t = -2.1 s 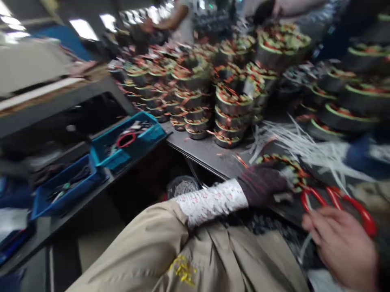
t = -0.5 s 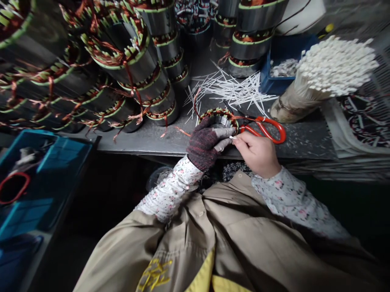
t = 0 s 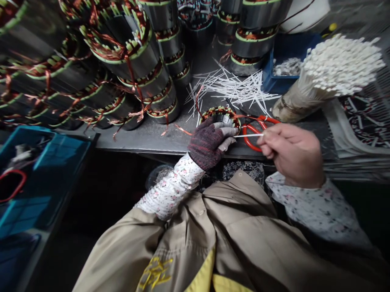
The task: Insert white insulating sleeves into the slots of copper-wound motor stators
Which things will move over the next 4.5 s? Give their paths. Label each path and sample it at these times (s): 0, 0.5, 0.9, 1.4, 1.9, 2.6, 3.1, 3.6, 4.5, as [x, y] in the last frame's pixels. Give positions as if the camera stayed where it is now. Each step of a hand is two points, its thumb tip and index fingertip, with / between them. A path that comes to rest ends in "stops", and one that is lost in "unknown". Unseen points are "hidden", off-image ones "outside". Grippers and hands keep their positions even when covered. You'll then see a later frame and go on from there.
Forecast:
copper-wound motor stator: [219, 126] [225, 129] [224, 126] [229, 128] [223, 128] [224, 125] [223, 125] [223, 124] [226, 127]
white insulating sleeve: [249, 135] [240, 119] hidden hidden hidden hidden hidden hidden hidden
white insulating sleeve: hidden hidden hidden hidden hidden [238, 139] [236, 138] [252, 137] hidden
left hand: [234, 139]/[234, 130] [242, 144]/[237, 119] [217, 140]/[225, 133] [222, 149]/[228, 141] [236, 144]/[231, 137] [238, 140]/[235, 114] [236, 137]/[240, 131] [236, 137]/[237, 131] [213, 142]/[221, 138]
right hand: [249, 133]/[246, 145] [264, 100]/[263, 120] [229, 144]/[229, 142] [347, 69]/[348, 61] unknown

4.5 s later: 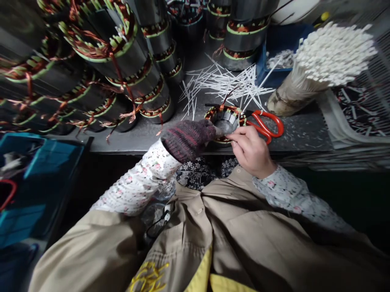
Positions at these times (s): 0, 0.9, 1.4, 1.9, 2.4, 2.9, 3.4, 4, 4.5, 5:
copper-wound motor stator: [222, 123] [218, 126] [216, 124] [217, 124] [217, 124] [218, 123] [217, 124] [221, 125] [214, 127] [213, 128]
red-handled scissors: [260, 122] [260, 122] [260, 122] [260, 122] [260, 122] [260, 122] [260, 122] [256, 125] [261, 132] [257, 136]
white insulating sleeve: hidden [342, 97] [245, 148] [229, 134] [234, 137] [232, 138] [241, 143] [239, 137] stops
left hand: [210, 139]/[218, 134] [232, 140]/[225, 134] [223, 140]/[230, 131] unknown
right hand: [233, 142]/[225, 138] [330, 106]/[333, 108] [261, 165]/[254, 170] [238, 135]/[234, 143] [242, 138]/[238, 147] [233, 137]/[239, 145] [264, 138]/[266, 156] [260, 133]/[256, 123] [252, 133]/[255, 116] [247, 131]/[248, 117]

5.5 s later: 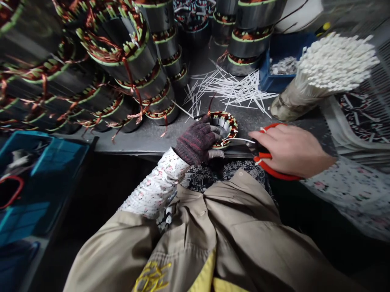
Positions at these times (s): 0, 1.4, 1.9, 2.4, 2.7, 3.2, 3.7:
copper-wound motor stator: [218, 130] [199, 129] [206, 132] outside [127, 34] [133, 26] [133, 26]
red-handled scissors: [269, 152] [266, 129] stops
stack of copper-wound stators: [139, 78] [139, 78] [139, 78] [139, 78] [148, 99] [143, 88] [132, 83]
left hand: [225, 156]/[222, 142] [205, 129]/[202, 126] [204, 127]/[201, 128] outside [140, 19]/[117, 10] [117, 97]/[90, 92] [112, 87]/[79, 76]
right hand: [256, 149]/[250, 134] [217, 127]/[215, 127] [220, 123]/[217, 125] [193, 122]/[193, 112] [165, 115]/[173, 92] [156, 110]/[171, 86] [152, 108]/[162, 82]

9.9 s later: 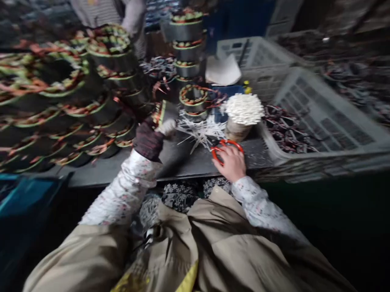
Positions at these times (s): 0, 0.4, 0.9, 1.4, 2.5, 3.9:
red-handled scissors: [225, 150] [216, 153] stops
white insulating sleeve: hidden hidden hidden hidden [197, 164] [186, 161]
right hand: [213, 159]/[216, 154] [224, 150]/[226, 150] [249, 125]/[252, 127] unknown

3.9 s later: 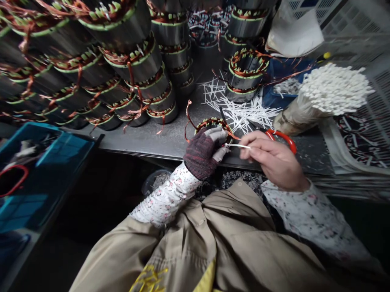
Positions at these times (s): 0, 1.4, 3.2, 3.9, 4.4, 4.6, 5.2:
copper-wound motor stator: [212, 136] [226, 142] [221, 137] stops
white insulating sleeve: hidden hidden hidden [246, 159] [237, 149] [234, 148] [236, 154]
left hand: [227, 147]/[226, 135] [220, 157]/[221, 151] [233, 152]/[231, 130] [232, 153]/[230, 128] [233, 146]/[235, 142] [234, 148]/[236, 140] [234, 150]/[228, 147]

